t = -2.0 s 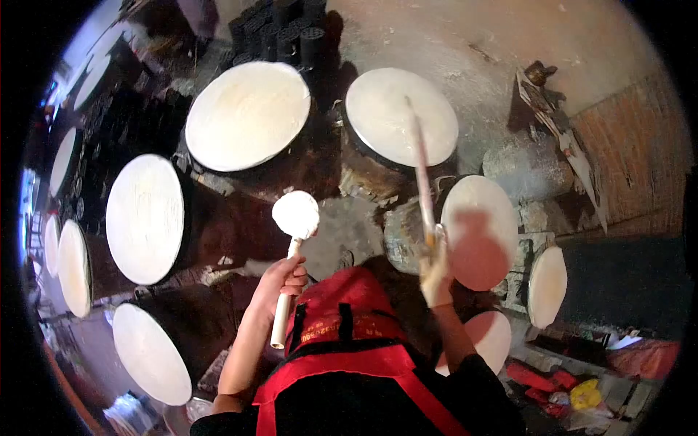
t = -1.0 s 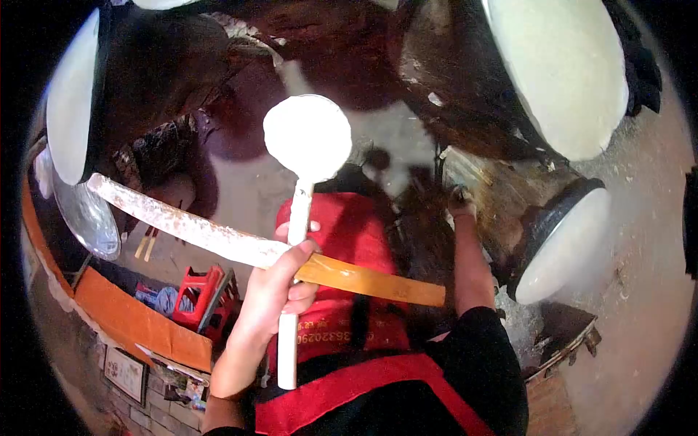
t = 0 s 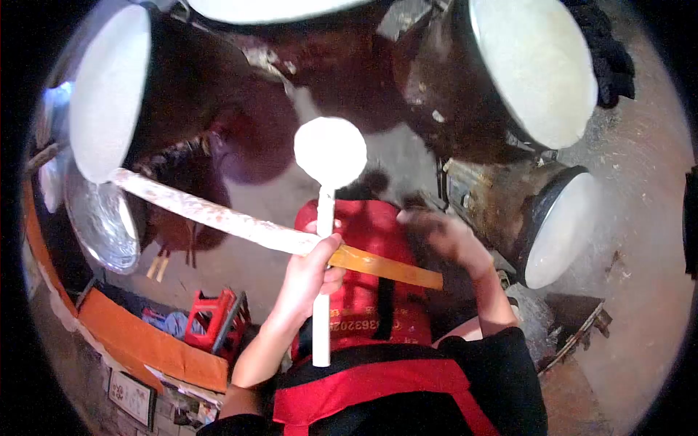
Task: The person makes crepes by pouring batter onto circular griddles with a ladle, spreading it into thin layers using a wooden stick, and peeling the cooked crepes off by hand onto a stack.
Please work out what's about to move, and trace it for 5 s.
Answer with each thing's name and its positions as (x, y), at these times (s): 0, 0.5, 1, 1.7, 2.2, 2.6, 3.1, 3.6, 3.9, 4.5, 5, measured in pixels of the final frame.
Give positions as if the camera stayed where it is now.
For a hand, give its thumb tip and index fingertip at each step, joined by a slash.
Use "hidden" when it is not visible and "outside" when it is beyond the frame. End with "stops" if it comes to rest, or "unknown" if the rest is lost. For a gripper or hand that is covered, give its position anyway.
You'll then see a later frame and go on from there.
ladle with white handle: (326, 213) (288, 183) (185, 43) (75, 76) hidden hidden hidden hidden (636, 117) hidden (475, 56)
long flat wooden stick: (278, 238) outside (616, 44) hidden hidden hidden hidden hidden (597, 184) (597, 140) (600, 96)
large thin round crepe: (536, 68) (536, 68) (525, 57) hidden hidden hidden hidden hidden hidden hidden hidden
left hand: (337, 238)/(335, 227) (294, 218)/(312, 214) (135, 151)/(198, 106) (67, 102)/(84, 79) unknown
right hand: (421, 239)/(411, 220) (493, 96)/(500, 82) (615, 96)/(615, 94) unknown

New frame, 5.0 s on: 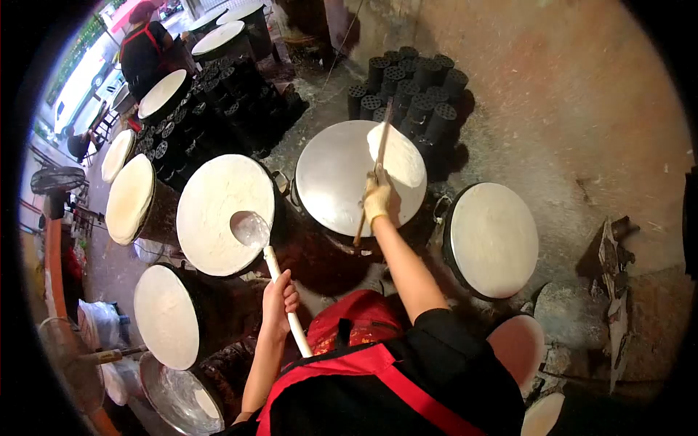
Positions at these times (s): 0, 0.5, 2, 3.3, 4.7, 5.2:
ladle with white handle: (272, 264) (262, 296) (328, 333) (238, 371) (269, 354) (306, 328)
long flat wooden stick: (377, 169) (378, 191) (397, 170) (296, 198) (370, 249) (401, 231)
left hand: (287, 271)/(286, 282) (276, 300)/(274, 304) (343, 332)/(347, 333) (252, 379)/(252, 374) (282, 362)/(283, 355) (322, 337)/(322, 332)
right hand: (378, 169)/(368, 178) (375, 198)/(378, 189) (409, 181)/(400, 178) (289, 209)/(293, 205) (378, 259)/(370, 266) (405, 247)/(396, 247)

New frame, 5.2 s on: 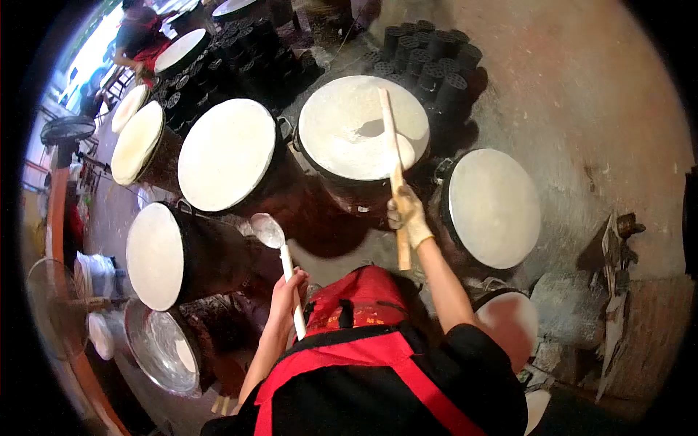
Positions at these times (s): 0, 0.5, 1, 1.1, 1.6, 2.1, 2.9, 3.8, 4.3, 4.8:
ladle with white handle: (286, 262) (303, 252) (288, 238) (286, 237) (301, 220) (349, 168) (270, 252) (178, 355) (172, 381) (164, 382)
long flat wooden stick: (396, 174) (413, 147) (378, 166) (412, 173) (389, 176) (371, 185) (350, 198) (159, 290) (154, 326) (136, 319)
left hand: (301, 273)/(302, 269) (319, 266)/(320, 266) (297, 249)/(298, 256) (295, 248)/(296, 253) (309, 225)/(307, 234) (354, 174)/(354, 171) (278, 253)/(277, 261) (181, 353)/(183, 355) (173, 379)/(176, 380) (165, 380)/(168, 381)
right hand: (399, 191)/(390, 191) (412, 153)/(408, 153) (385, 182)/(385, 171) (407, 187)/(406, 178) (398, 200)/(398, 187) (377, 222)/(377, 219) (385, 245)/(383, 224) (184, 279)/(180, 272) (163, 309)/(154, 304) (142, 311)/(142, 302)

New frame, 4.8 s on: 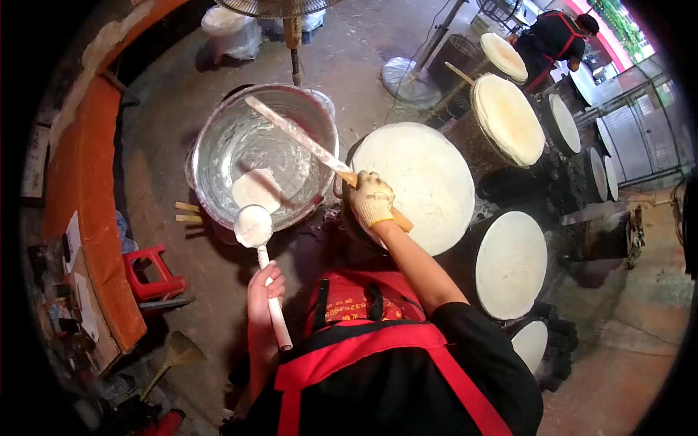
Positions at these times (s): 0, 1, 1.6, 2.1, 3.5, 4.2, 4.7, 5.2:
ladle with white handle: (264, 259) (345, 230) (370, 258) (340, 300) (327, 341) (333, 335) (335, 336) (392, 337)
long flat wooden stick: (332, 162) (606, 116) (559, 146) (386, 254) (325, 359) (332, 353) (338, 356) (399, 327)
large thin round crepe: (413, 187) (534, 88) (511, 121) stops
left hand: (270, 264)/(270, 268) (346, 229)/(351, 229) (364, 264)/(375, 255) (330, 305)/(346, 301) (334, 350)/(336, 344) (339, 345)/(339, 340) (340, 348)/(342, 341) (389, 340)/(394, 340)
right hand: (353, 186)/(364, 182) (598, 106)/(591, 104) (546, 156)/(545, 161) (409, 274)/(405, 259) (405, 250)/(405, 250) (445, 294)/(447, 294) (425, 309)/(421, 304) (414, 355)/(424, 329)

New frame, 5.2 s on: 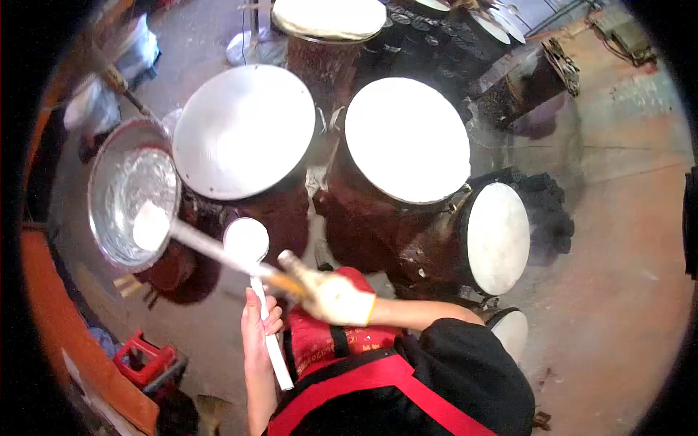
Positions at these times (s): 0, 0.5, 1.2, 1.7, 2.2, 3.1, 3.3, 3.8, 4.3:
ladle with white handle: (257, 287) (218, 255) (167, 170) (162, 148) (142, 169) (108, 237) (107, 246) (131, 241) (123, 245)
long flat wooden stick: (256, 270) (340, 147) (392, 38) outside outside (225, 46) (151, 163) (114, 198) (144, 224)
large thin round crepe: (407, 140) (413, 137) (430, 90) (451, 12) outside (330, 8) stops
left hand: (253, 291)/(265, 289) (218, 264)/(229, 255) (164, 178)/(175, 172) (158, 155)/(169, 149) (140, 179)/(150, 167) (107, 244)/(113, 234) (111, 247)/(114, 248) (129, 245)/(131, 245) (122, 237)/(120, 235)
right hand: (306, 297)/(291, 258) (368, 178)/(378, 154) (450, 56)/(452, 57) outside outside (245, 46)/(245, 50) (161, 153)/(159, 151) (116, 190)/(121, 190) (142, 232)/(154, 223)

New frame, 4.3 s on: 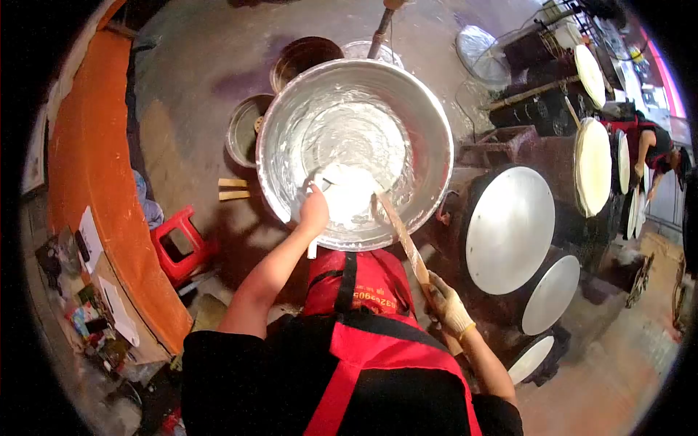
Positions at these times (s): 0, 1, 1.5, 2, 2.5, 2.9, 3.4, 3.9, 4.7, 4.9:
ladle with white handle: (316, 207) (343, 374) (241, 415) hidden (475, 266) (562, 301) (550, 275) (535, 276) (412, 266) (394, 279)
long flat wooden stick: (418, 265) (409, 296) (469, 278) (559, 288) (498, 293) (559, 317) (512, 307) (505, 307) (510, 281) (517, 289)
left hand: (321, 200)/(314, 190) (346, 381)/(358, 362) (254, 419)/(261, 399) unknown
right hand: (428, 289)/(429, 272) (449, 335)/(451, 327) (485, 318)/(491, 320) (534, 339)/(540, 339) (476, 339)/(499, 335) (526, 343)/(545, 338) (491, 324)/(503, 317) (501, 313)/(502, 304) (508, 289)/(515, 278) (509, 302)/(515, 292)

